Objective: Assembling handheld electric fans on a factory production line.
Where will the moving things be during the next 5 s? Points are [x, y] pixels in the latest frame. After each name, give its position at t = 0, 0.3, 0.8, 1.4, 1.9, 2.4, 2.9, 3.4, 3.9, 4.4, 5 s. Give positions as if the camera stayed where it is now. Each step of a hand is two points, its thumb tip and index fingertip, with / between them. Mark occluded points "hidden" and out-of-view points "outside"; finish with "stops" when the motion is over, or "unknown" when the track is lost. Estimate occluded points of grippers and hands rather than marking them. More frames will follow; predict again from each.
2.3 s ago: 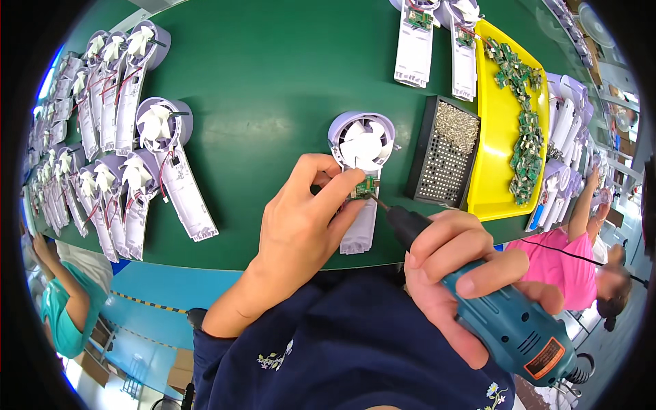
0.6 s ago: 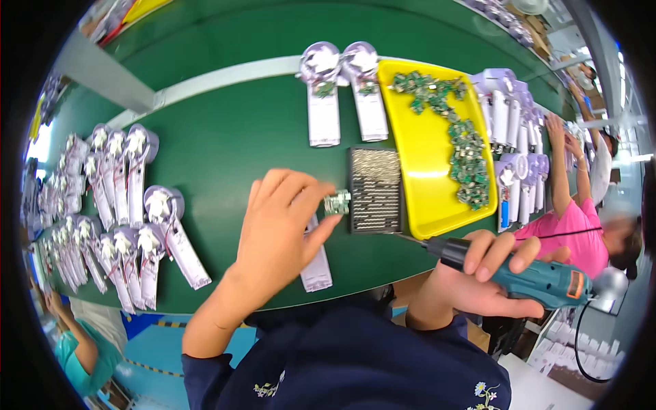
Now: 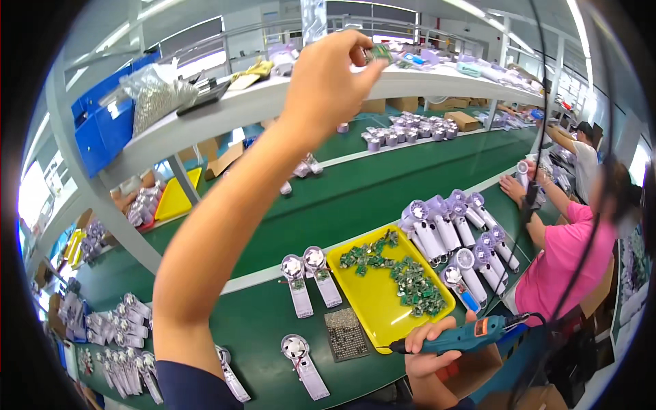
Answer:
teal electric screwdriver: [459, 336] [456, 334] [453, 300] [402, 307] [342, 321] [326, 358] [333, 342] [322, 351] [325, 350] [327, 344] [324, 344]
small green circuit board: hidden hidden hidden [347, 297] [316, 353] [313, 371] [320, 366] [311, 369] stops
left hand: [381, 70]/[368, 50] [379, 130]/[373, 111] [369, 278]/[371, 264] [339, 286]/[348, 292] [304, 352]/[314, 347] [308, 377]/[309, 366] [315, 383]/[295, 362] [304, 374]/[300, 369] [300, 370]/[300, 365] [297, 367]/[298, 361] [302, 367]/[300, 363]
right hand: [461, 358]/[438, 329] [462, 350]/[448, 320] [468, 298]/[465, 273] [370, 327]/[394, 291] [322, 350]/[331, 318] [320, 379]/[324, 348] [325, 372]/[325, 343] [315, 376]/[317, 345] [318, 373]/[323, 341] [315, 369]/[325, 341] [314, 367]/[321, 347]

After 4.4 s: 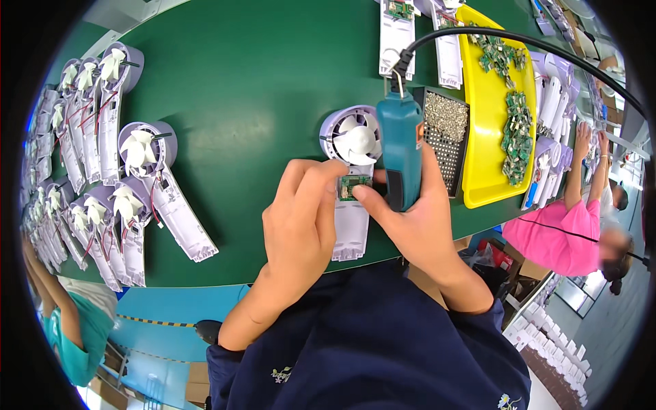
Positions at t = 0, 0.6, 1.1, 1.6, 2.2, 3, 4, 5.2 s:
teal electric screwdriver: [400, 149] [396, 146] [393, 146] [390, 146] [561, 256] [545, 274] [492, 298] [490, 302]
left hand: [327, 178]/[337, 167] [338, 182]/[338, 173] [335, 181]/[331, 171] [333, 180]/[328, 173] [339, 221]/[341, 199] [376, 255]/[377, 239] [349, 199]/[357, 169] [347, 197]/[356, 165]
right hand: [359, 190]/[393, 139] [358, 185]/[383, 148] [358, 185]/[385, 141] [356, 183]/[383, 138] [591, 318]/[618, 187] [558, 349]/[615, 233] [481, 379]/[590, 287] [474, 376]/[588, 292]

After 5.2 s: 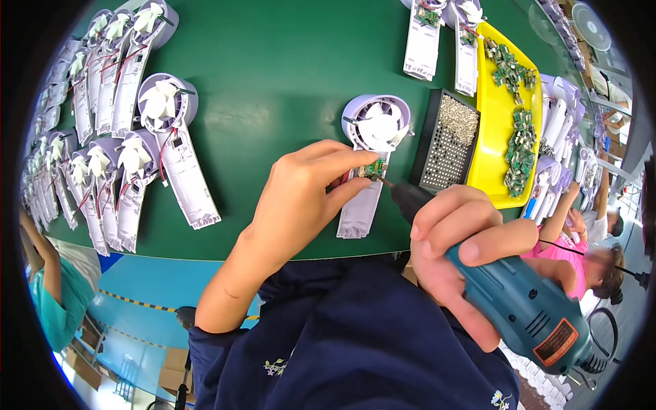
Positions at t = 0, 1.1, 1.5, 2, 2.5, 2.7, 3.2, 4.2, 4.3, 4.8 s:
teal electric screwdriver: [497, 287] [453, 178] [446, 170] [453, 156] [501, 64] [493, 61] [504, 125] [419, 151] [420, 153] [410, 157]
lavender handheld fan housing: [369, 163] [396, 183] [390, 175] [400, 154] outside outside outside stops
lavender handheld fan housing: [177, 148] [177, 148] [177, 148] [177, 148] [177, 148] [177, 148] [177, 148] [176, 173] [179, 170] [291, 173]
small green circuit board: [371, 169] [397, 195] [392, 186] [403, 163] outside outside outside stops
left hand: [357, 185]/[371, 154] [385, 210]/[386, 177] [378, 201]/[380, 166] [382, 174]/[386, 139] [360, 2]/outside [360, 2]/outside [461, 180]/[484, 146] [197, 191]/[164, 176] [202, 194]/[174, 178] [294, 212]/[289, 196]
right hand: [479, 366]/[590, 275] [411, 206]/[422, 168] [406, 196]/[415, 166] [428, 172]/[431, 135] [490, 90]/[513, 66] [484, 87]/[505, 65] [479, 154]/[479, 108] [379, 181]/[391, 143] [381, 181]/[393, 144] [369, 188]/[383, 146]

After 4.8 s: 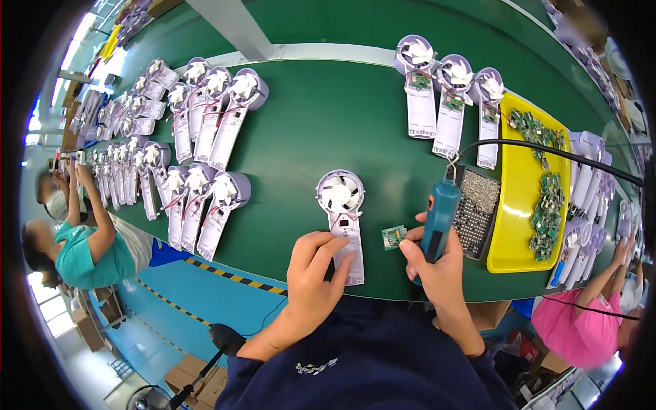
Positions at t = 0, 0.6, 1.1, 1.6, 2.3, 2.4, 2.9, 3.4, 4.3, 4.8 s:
teal electric screwdriver: [439, 222] [424, 223] [425, 217] [397, 210] [397, 210] [396, 210] [400, 211] [393, 210] [410, 215] [413, 219]
lavender handheld fan housing: [344, 223] [348, 226] [348, 224] [344, 223] [341, 222] [342, 221] [343, 221] [344, 221] [360, 230] [360, 230]
small green circuit board: [394, 237] [380, 238] [380, 233] [353, 230] [353, 228] [352, 228] [354, 227] [350, 228] [363, 240] [363, 240]
left hand: [343, 254]/[341, 241] [352, 229]/[358, 206] [341, 227]/[339, 224] [337, 224]/[330, 221] stops
right hand: [403, 244]/[420, 212] [388, 243]/[404, 213] [387, 239]/[405, 208] [363, 235]/[381, 222] [360, 235]/[379, 223] [358, 236]/[377, 223] [359, 235]/[378, 223] [356, 236]/[379, 218] [367, 237]/[390, 222] [369, 240]/[390, 223]

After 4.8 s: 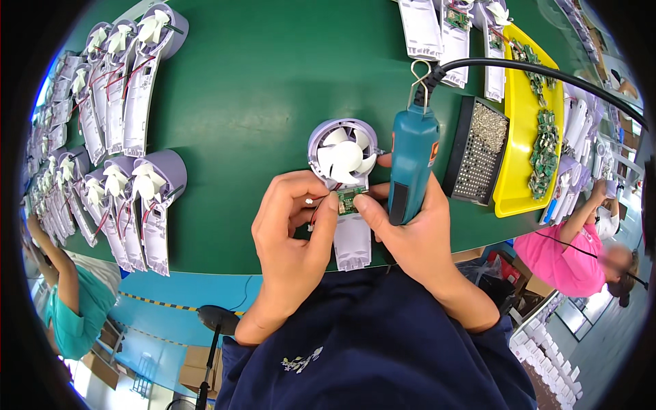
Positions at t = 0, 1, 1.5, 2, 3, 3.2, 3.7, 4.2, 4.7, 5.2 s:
teal electric screwdriver: [412, 164] [391, 162] [396, 162] [496, 186] [587, 197] [583, 211] [578, 236] [564, 235] [566, 232] [565, 245]
lavender handheld fan housing: [347, 191] [347, 191] [347, 191] [348, 191] [434, 175] stops
small green circuit board: [351, 201] [345, 198] [346, 199] [347, 196] [414, 175] [417, 174] [418, 176] [427, 182] stops
left hand: [331, 198]/[323, 190] [327, 193]/[318, 188] [328, 195]/[326, 187] [344, 209]/[341, 187] [404, 188]/[408, 165] [406, 187]/[410, 164] [411, 190]/[417, 167] [416, 193]/[424, 171] unknown
right hand: [359, 200]/[380, 172] [351, 196]/[380, 161] [355, 195]/[383, 166] [485, 212]/[494, 159] [598, 252]/[627, 183] [591, 273]/[628, 195] [583, 288]/[603, 213] [574, 287]/[575, 216] [572, 283]/[572, 208] [565, 294]/[565, 217]

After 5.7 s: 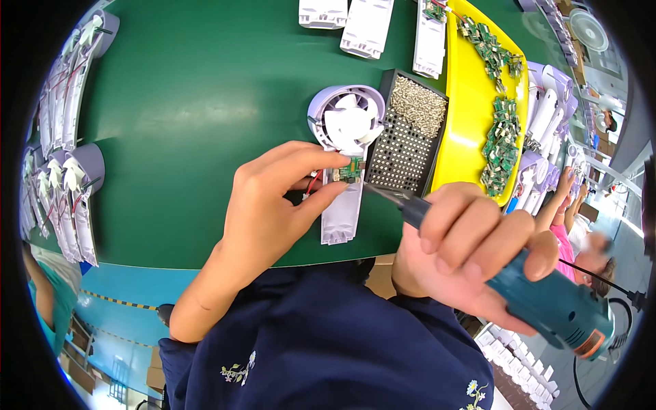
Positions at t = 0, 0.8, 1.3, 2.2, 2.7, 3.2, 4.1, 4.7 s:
teal electric screwdriver: [518, 282] [489, 298] [520, 268] [412, 176] [411, 179] [408, 180] [396, 169] [432, 158]
lavender handheld fan housing: [344, 163] [344, 163] [344, 163] [327, 202] [329, 211] [322, 208] [319, 190] [258, 43]
small green circuit board: [348, 170] [349, 170] [347, 172] [331, 214] [334, 223] [327, 219] [321, 200] [257, 39]
left hand: [337, 184]/[340, 158] [335, 184]/[345, 155] [334, 187]/[342, 160] [317, 233]/[316, 198] [316, 243]/[316, 203] [314, 236]/[311, 199] [311, 217]/[309, 181] [255, 65]/[256, 27]
right hand: [530, 348]/[547, 271] [489, 345]/[487, 270] [538, 321]/[546, 248] [347, 230]/[363, 192] [351, 236]/[361, 201] [344, 231]/[358, 204] [339, 211]/[350, 192] [387, 183]/[391, 166]

